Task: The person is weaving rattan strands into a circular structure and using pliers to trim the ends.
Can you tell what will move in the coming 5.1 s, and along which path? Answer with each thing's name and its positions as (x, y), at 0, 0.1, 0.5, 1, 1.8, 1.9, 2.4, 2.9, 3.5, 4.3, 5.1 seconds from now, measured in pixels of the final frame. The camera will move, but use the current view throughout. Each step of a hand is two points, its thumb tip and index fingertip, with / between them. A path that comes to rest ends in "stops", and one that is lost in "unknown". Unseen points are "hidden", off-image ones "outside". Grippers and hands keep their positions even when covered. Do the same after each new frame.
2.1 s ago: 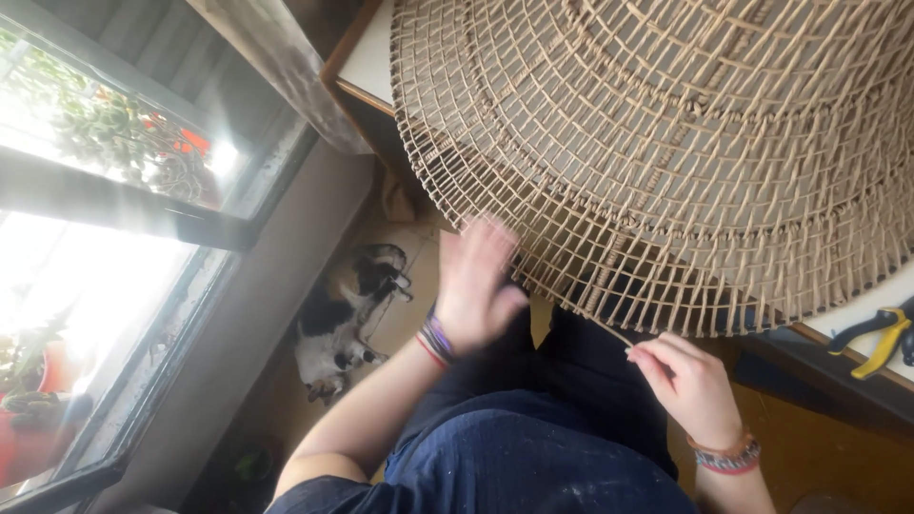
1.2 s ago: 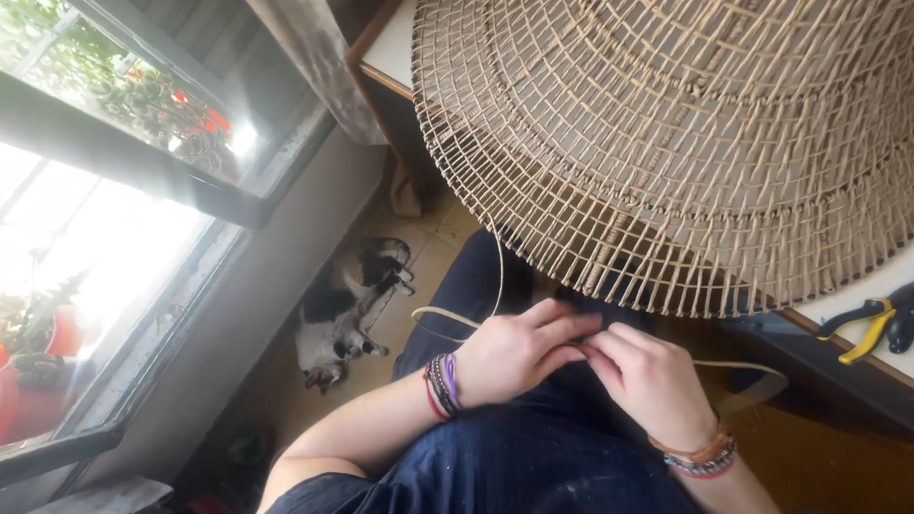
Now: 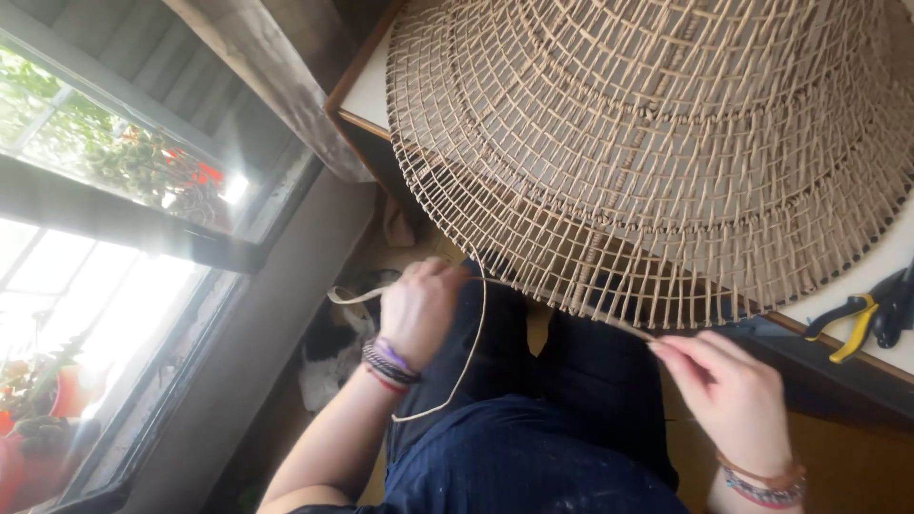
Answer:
yellow and black pliers: (857, 311) (857, 311) (857, 311) (857, 311) (857, 311) (857, 311) (840, 331) (863, 341) (521, 320) (480, 327) (501, 333)
long rattan strand: (557, 301) (583, 313) (600, 344) (611, 327) (636, 361) (536, 346) (632, 326) (531, 271) (447, 325) (406, 313) (442, 325)
left hand: (456, 283)/(460, 274) (503, 298)/(510, 269) (573, 357)/(599, 312) (501, 296)/(507, 291) (614, 366)/(631, 299) (649, 388)/(682, 354) (608, 326)/(623, 320) (516, 278)/(526, 274) (433, 246)/(430, 245) (415, 254)/(417, 235) (473, 279)/(458, 280)
right hand: (660, 357)/(660, 341) (640, 359)/(641, 346) (633, 365)/(634, 353) (703, 382)/(708, 367) (681, 381)/(687, 382) (653, 386)/(649, 372) (781, 352)/(841, 336) (835, 369)/(851, 355) (525, 374)/(501, 345) (478, 367)/(499, 351) (510, 379)/(486, 365)

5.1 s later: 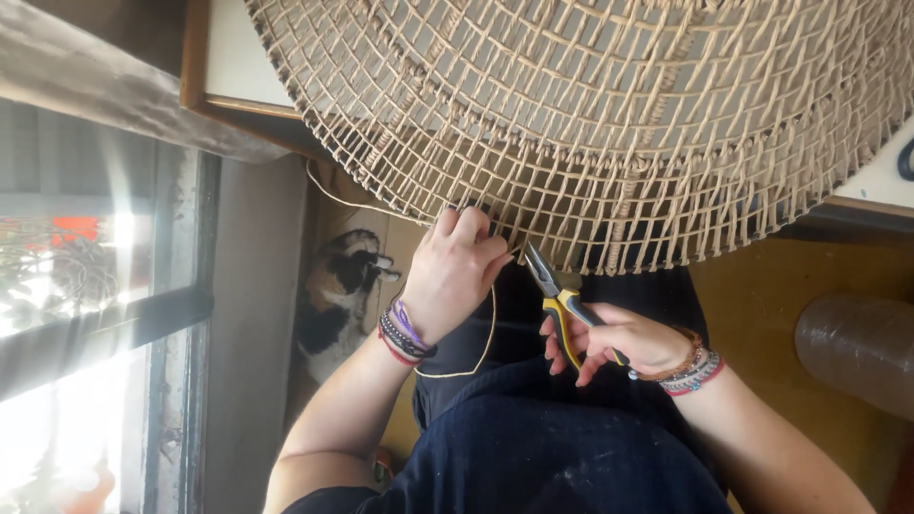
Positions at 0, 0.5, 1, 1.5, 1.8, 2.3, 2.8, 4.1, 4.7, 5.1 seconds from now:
yellow and black pliers: (561, 303) (590, 299) (658, 335) (627, 306) (629, 289) (747, 319) (694, 316) (706, 310) (683, 301) (676, 297)
long rattan strand: (493, 321) (498, 316) (591, 289) (521, 356) (565, 268) (643, 256) (604, 258) (623, 261) (627, 255) (618, 253)
left hand: (508, 252)/(490, 260) (519, 248)/(541, 210) (590, 302)/(576, 298) (582, 255)/(554, 259) (531, 272)/(558, 269) (516, 231)/(525, 217) (610, 258)/(598, 264) (608, 260)/(603, 260) (620, 253)/(620, 253) (609, 245)/(600, 248)
right hand: (589, 349)/(550, 338) (605, 340)/(621, 308) (661, 365)/(654, 348) (641, 344)/(613, 342) (641, 329)/(644, 309) (761, 334)/(770, 329) (699, 349)/(665, 335) (711, 355)/(673, 344) (701, 341)/(645, 327) (689, 337)/(649, 332)

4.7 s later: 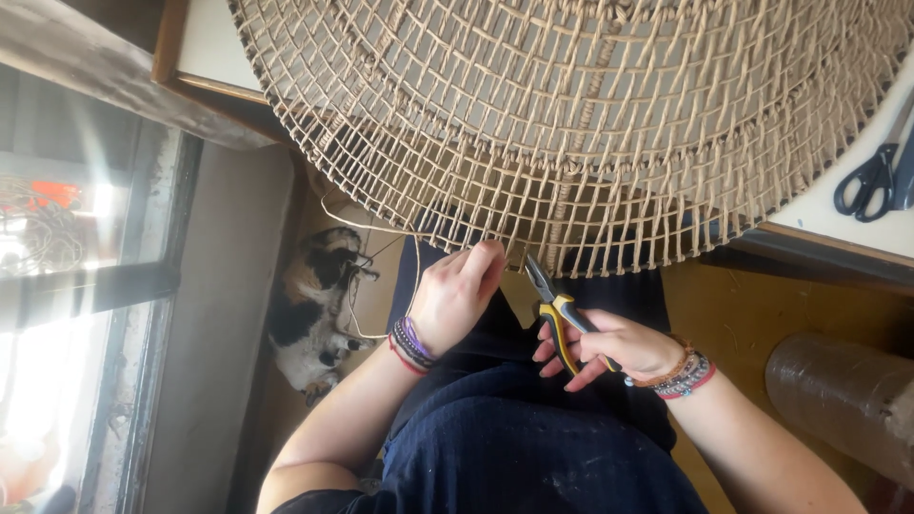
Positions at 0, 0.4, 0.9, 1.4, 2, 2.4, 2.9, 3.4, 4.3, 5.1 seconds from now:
yellow and black pliers: (556, 308) (552, 305) (631, 295) (637, 318) (583, 310) (583, 309) (648, 325) (634, 331) (567, 307) (584, 313)
long rattan strand: (507, 263) (504, 261) (495, 243) (576, 283) (537, 268) (540, 274) (574, 272) (530, 279) (515, 271) (532, 268)
left hand: (501, 260)/(499, 260) (498, 253)/(489, 255) (447, 239)/(458, 230) (570, 304)/(573, 272) (534, 263)/(516, 274) (546, 273)/(524, 278) (432, 243)/(455, 238) (371, 212)/(394, 213) (527, 274)/(492, 266) (534, 258)/(522, 270)
right hand: (588, 352)/(545, 337) (580, 348)/(549, 341) (639, 336)/(661, 323) (647, 350)/(640, 335) (615, 351)/(577, 340) (600, 345)/(588, 348) (673, 343)/(680, 340) (657, 355)/(651, 330) (581, 348)/(587, 328) (616, 353)/(578, 343)

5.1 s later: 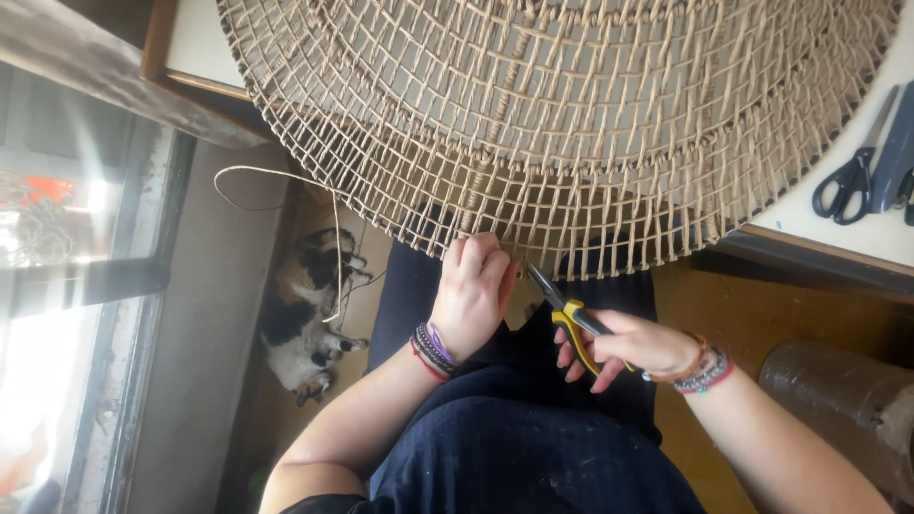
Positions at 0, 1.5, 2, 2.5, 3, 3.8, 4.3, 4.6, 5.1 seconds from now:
yellow and black pliers: (568, 313) (754, 259) (821, 176) (811, 166) stops
long rattan strand: (514, 267) (632, 280) (632, 280) (557, 269) (564, 278) (518, 266) (523, 261) (524, 260) (575, 271)
left hand: (517, 258)/(505, 269) (398, 222)/(413, 211) (420, 233)/(443, 227) (431, 234)/(449, 228) (381, 239)/(400, 236) (393, 232)/(406, 232) (399, 230)/(411, 233) stops
right hand: (599, 353)/(562, 343) (731, 271)/(721, 290) (783, 201)/(842, 193) (552, 273)/(570, 271) (610, 292)/(628, 275) (537, 267)/(553, 268) (539, 260)/(556, 266) (540, 259)/(559, 266) (650, 291)/(666, 314)

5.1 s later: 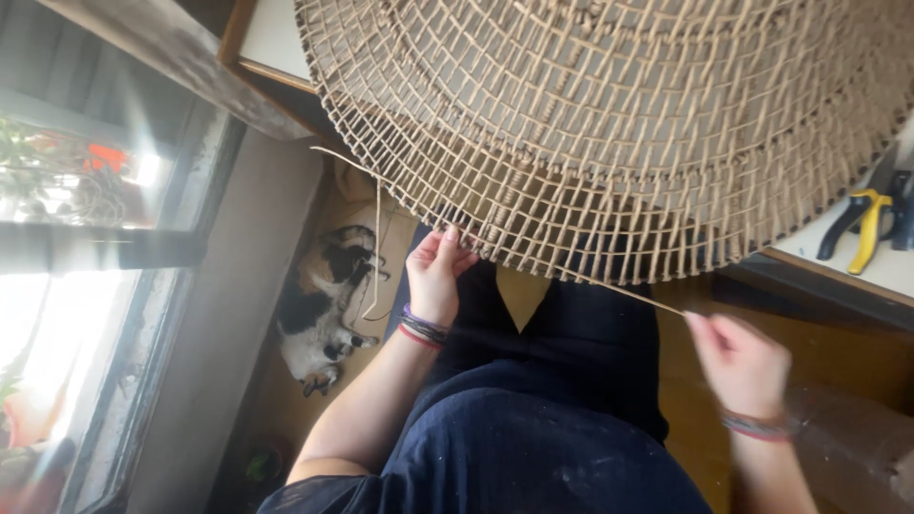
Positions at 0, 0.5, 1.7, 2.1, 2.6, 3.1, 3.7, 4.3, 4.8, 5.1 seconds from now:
long rattan strand: (621, 291) (642, 293) (646, 299) (650, 306) (586, 286) (620, 296) (578, 285) (551, 276) (555, 276) (613, 301)
left hand: (451, 232)/(459, 230) (452, 228)/(455, 241) (448, 229)/(452, 243) (450, 231)/(456, 233) (445, 226)/(451, 239) (442, 228)/(447, 242) (442, 226)/(450, 239) (441, 228)/(448, 242) stops
right hand: (695, 319)/(708, 345) (695, 310)/(703, 329) (655, 345)/(681, 329) (705, 328)/(723, 339) (556, 280)/(592, 267) (620, 309)/(637, 292) (564, 288)/(584, 281) (548, 274)/(570, 284) (554, 273)/(570, 277) (649, 325)/(666, 329)

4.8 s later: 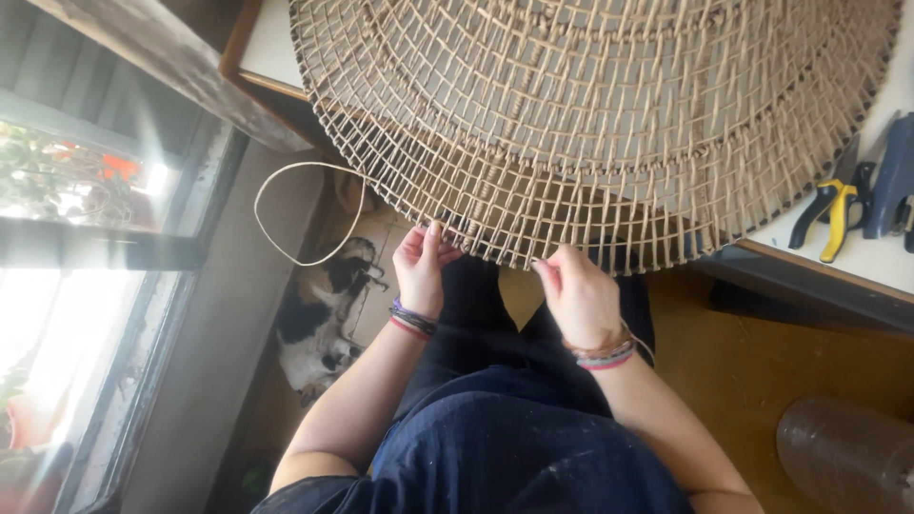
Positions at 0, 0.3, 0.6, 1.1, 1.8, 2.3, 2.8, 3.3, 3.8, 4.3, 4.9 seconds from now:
long rattan strand: (531, 260) (589, 286) (580, 270) (593, 290) (590, 290) (549, 270) (559, 273) (589, 288) (610, 272) (598, 266) (595, 272)
left hand: (431, 225)/(437, 238) (433, 228)/(438, 240) (434, 227)/(439, 239) (429, 228)/(433, 241) (405, 228)/(403, 226) (362, 213)/(350, 170) (421, 230)/(411, 215) (433, 225)/(437, 221) (404, 198)/(428, 194) (479, 229)/(471, 232) (479, 240)/(471, 228)
right hand: (535, 262)/(550, 266) (626, 311)/(643, 315) (561, 276)/(581, 269) (638, 317)/(664, 332) (636, 310)/(645, 313) (556, 266)/(592, 296) (576, 282)/(593, 296) (627, 302)/(643, 317) (619, 273)/(632, 277) (606, 262)/(646, 283) (604, 267)/(654, 292)

